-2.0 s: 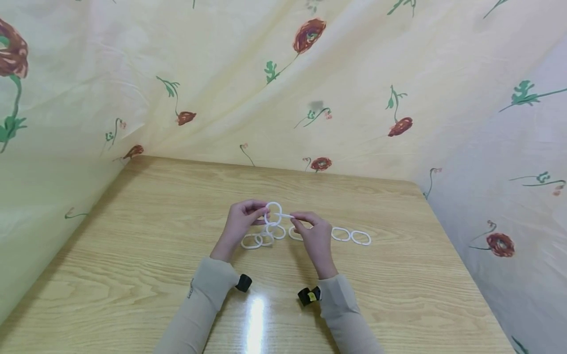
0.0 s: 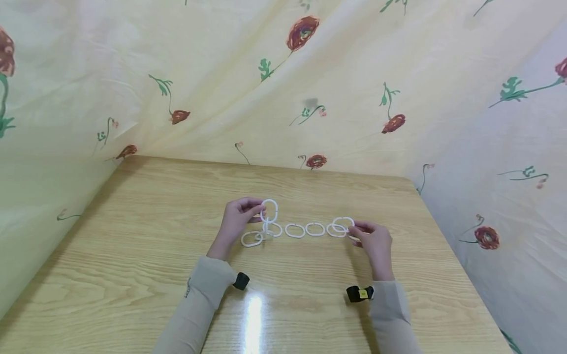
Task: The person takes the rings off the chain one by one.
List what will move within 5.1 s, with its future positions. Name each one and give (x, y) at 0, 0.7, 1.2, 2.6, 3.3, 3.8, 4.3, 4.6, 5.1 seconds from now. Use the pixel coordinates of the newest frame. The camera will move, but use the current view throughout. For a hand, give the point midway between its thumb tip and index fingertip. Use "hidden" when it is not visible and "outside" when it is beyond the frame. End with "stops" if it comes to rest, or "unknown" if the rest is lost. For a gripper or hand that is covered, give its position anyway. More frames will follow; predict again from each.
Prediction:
white plastic ring: (343, 224) (352, 243) stops
white plastic ring: (269, 210) (269, 211) (269, 211) (271, 214) (275, 214) (275, 212) (278, 206) (282, 202) (286, 202)
white plastic ring: (265, 225) (265, 225) (265, 225) (266, 226) (268, 225) (269, 223) (272, 220) (274, 216) (275, 214)
white plastic ring: (264, 235) (265, 236) (265, 236) (265, 236) (267, 236) (267, 233) (266, 230) (269, 227) (270, 224)
white plastic ring: (252, 239) (252, 239) (252, 239) (253, 239) (252, 239) (259, 240) (258, 239) (268, 237) (265, 237)
left hand: (272, 205) (274, 206) (273, 206) (276, 206) (280, 208) (287, 217) (288, 219) (285, 218) (280, 217)
right hand: (361, 225) (369, 244) (368, 251) (297, 214) (288, 212) (289, 210) (293, 204) (297, 200) (303, 201)

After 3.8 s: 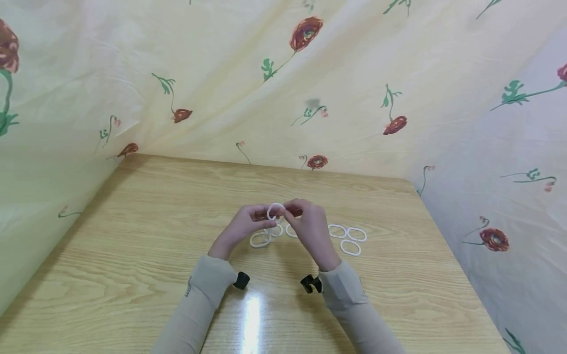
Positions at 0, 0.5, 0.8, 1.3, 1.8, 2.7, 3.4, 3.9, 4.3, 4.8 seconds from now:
white plastic ring: (276, 211) (279, 206) (283, 202) (288, 201) (285, 204) (283, 204) (299, 206) (313, 217) (321, 230) (325, 240)
white plastic ring: (270, 222) (273, 220) (275, 216) stops
right hand: (290, 210) (294, 204) (298, 200) (304, 201) (301, 208) (300, 209) (314, 211) (328, 221) (336, 230) (342, 238)

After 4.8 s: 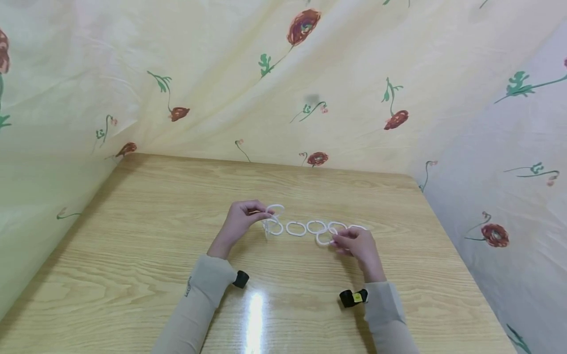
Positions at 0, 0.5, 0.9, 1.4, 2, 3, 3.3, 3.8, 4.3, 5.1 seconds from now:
white plastic ring: (275, 211) (274, 212) (275, 212) (274, 211) (276, 213) (281, 209) (283, 204) (290, 200) (291, 201) (287, 207)
white plastic ring: (270, 223) (270, 224) (270, 223) (270, 223) (270, 224) (276, 220) (275, 217) (277, 211) stops
right hand: (343, 236) (348, 243) (349, 238) (328, 223) (295, 210) (296, 205) (299, 202) (309, 199) (309, 202) (303, 208)

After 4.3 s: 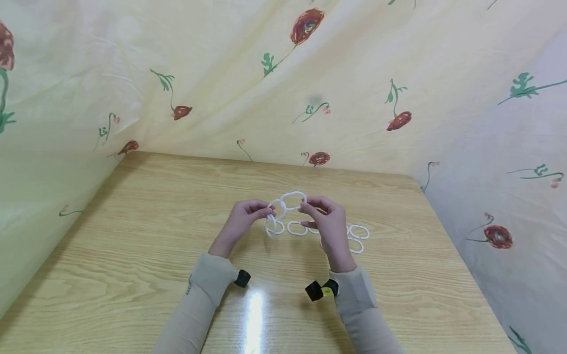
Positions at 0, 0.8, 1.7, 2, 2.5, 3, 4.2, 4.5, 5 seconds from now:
white plastic ring: (293, 201) (289, 207) (282, 209) (282, 209) (285, 207) (292, 207) (306, 235) (310, 240) (311, 243)
white plastic ring: (277, 209) (280, 212) (284, 222) stops
left hand: (282, 210) (282, 210) (286, 218) (288, 220) (289, 222) (289, 221) stops
right hand: (311, 202) (305, 208) (300, 214) (299, 215) (303, 213) (310, 211) (324, 236) (326, 241) (330, 245)

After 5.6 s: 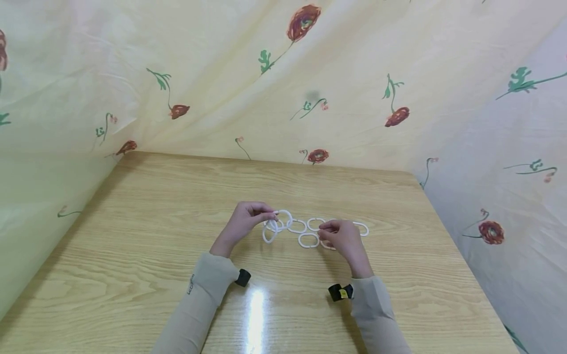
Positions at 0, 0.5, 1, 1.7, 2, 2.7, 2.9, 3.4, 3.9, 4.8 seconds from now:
white plastic ring: (283, 219) (284, 219) (283, 219) (284, 217) (284, 215) (290, 211) (292, 211) (294, 214) stops
white plastic ring: (269, 232) (271, 232) (271, 231) (272, 231) (276, 228) (281, 221) stops
left hand: (284, 215) (285, 215) (286, 215) (287, 214) (291, 217) stops
right hand: (329, 231) (317, 224) (300, 220) (298, 221) (299, 219) (306, 213) (309, 212) (309, 212) (306, 215) (308, 218)

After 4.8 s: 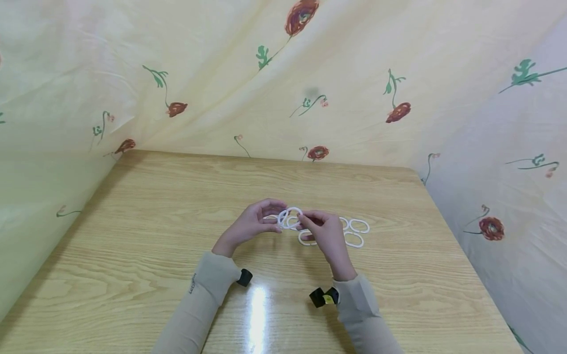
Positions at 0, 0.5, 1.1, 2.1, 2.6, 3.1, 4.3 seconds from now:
white plastic ring: (293, 216) (296, 219) (299, 221) (299, 223) (299, 223) (299, 223) (303, 225)
left hand: (293, 218) (296, 223) (296, 227) (298, 230) (298, 230) (297, 230) (293, 228)
right hand: (307, 216) (311, 217) (313, 216) (312, 218) (313, 218) (312, 219) (320, 222)

